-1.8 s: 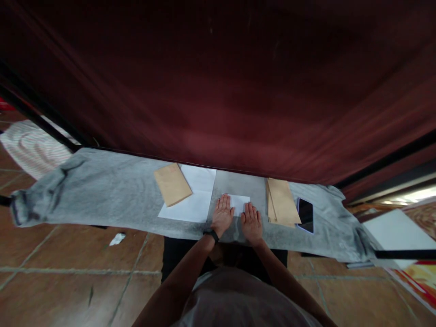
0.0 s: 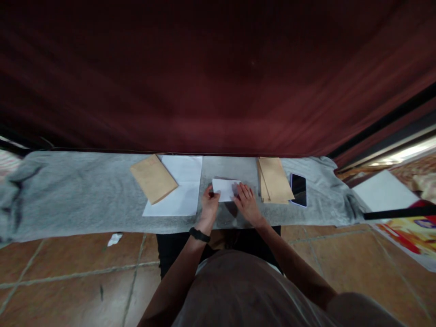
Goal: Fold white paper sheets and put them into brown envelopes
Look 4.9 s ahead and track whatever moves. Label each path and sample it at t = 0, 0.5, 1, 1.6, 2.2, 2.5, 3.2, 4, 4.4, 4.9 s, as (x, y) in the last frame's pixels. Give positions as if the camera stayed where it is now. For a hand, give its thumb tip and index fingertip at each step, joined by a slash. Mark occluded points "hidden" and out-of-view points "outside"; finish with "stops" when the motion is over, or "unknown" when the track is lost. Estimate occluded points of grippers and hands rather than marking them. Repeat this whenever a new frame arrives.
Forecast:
right hand: (235, 199)/(235, 186) (239, 188)/(231, 185) (241, 194)/(240, 193) (241, 201)/(241, 193) (234, 205)/(232, 195) (239, 199)/(238, 188) (245, 192)/(244, 191) (228, 212)/(221, 204) (224, 209)/(221, 200) (231, 201)/(231, 190)

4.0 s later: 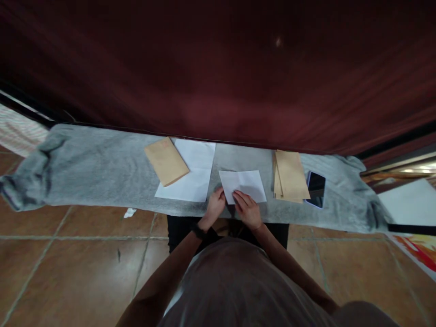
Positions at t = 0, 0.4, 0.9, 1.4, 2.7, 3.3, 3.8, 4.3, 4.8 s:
left hand: (226, 193)/(231, 188) (224, 193)/(220, 179) (222, 192)/(222, 179) (245, 195)/(241, 181) (230, 197)/(234, 194) (250, 185)/(244, 173) (233, 185)/(227, 173) stops
right hand: (237, 203)/(232, 194) (234, 200)/(231, 190) (241, 193)/(243, 181) (243, 193)/(243, 181) (235, 184)/(234, 175) (246, 186)/(247, 174) (245, 184)/(248, 174) (232, 188)/(233, 177) (248, 189)/(253, 177)

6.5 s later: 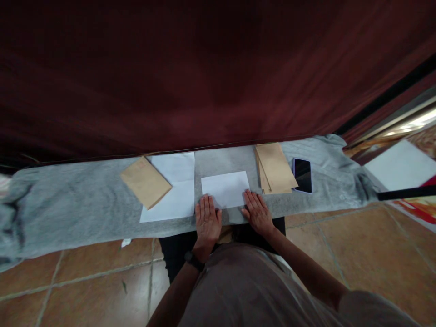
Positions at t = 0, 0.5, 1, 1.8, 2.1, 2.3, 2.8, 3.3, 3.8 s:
left hand: (220, 210)/(213, 196) (233, 194)/(225, 181) (220, 193)/(213, 181) (223, 192)/(216, 180) (232, 197)/(228, 184) (223, 199)/(219, 186) (221, 212)/(220, 198) (224, 216)/(224, 202) (210, 209)/(204, 198)

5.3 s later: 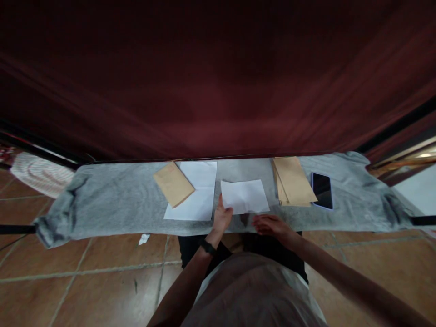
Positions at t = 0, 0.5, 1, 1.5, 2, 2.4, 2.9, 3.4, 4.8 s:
left hand: (233, 210)/(227, 193) (233, 209)/(227, 193) (231, 210)/(226, 194) (257, 205)/(256, 193) (248, 193)/(247, 183) (247, 210)/(247, 197) (243, 212)/(245, 202) (246, 204)/(245, 192) (245, 200)/(244, 190)
right hand: (259, 218)/(255, 220) (245, 213)/(240, 203) (247, 207)/(244, 198) (250, 211)/(247, 197) (247, 208)/(245, 197) (251, 204)/(246, 196) (241, 196)/(239, 188) (246, 195)/(245, 186) (248, 214)/(243, 206)

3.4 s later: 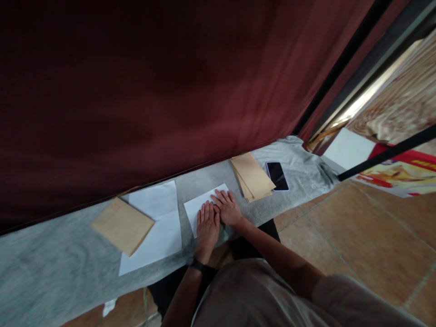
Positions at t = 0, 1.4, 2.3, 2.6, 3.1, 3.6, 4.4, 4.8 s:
left hand: (216, 217)/(212, 204) (214, 213)/(211, 203) (219, 222)/(216, 209) (223, 234)/(221, 222) (224, 235)/(222, 221) (220, 215)/(215, 204) (204, 212)/(196, 202) (220, 227)/(217, 213)
right hand: (214, 207)/(212, 198) (221, 226)/(214, 220) (224, 219)/(216, 215) (215, 219)/(209, 215) (213, 202)/(208, 195) (221, 209)/(216, 199) stops

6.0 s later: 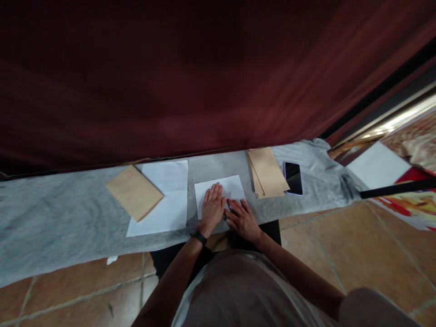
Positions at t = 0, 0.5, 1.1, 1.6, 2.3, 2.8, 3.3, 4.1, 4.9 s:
left hand: (223, 198)/(221, 187) (219, 205)/(220, 191) (217, 200)/(212, 188) (217, 195)/(213, 183) (216, 201)/(214, 188) (224, 199)/(224, 186) (216, 198)/(211, 185) (223, 212)/(223, 198) (216, 215)/(209, 201)
right hand: (228, 221)/(223, 211) (224, 201)/(222, 190) (229, 195)/(231, 183) (230, 195)/(231, 183) (221, 199)/(219, 189) (229, 200)/(228, 189) (229, 200)/(229, 189) (224, 200)/(222, 190) (238, 196)/(242, 184)

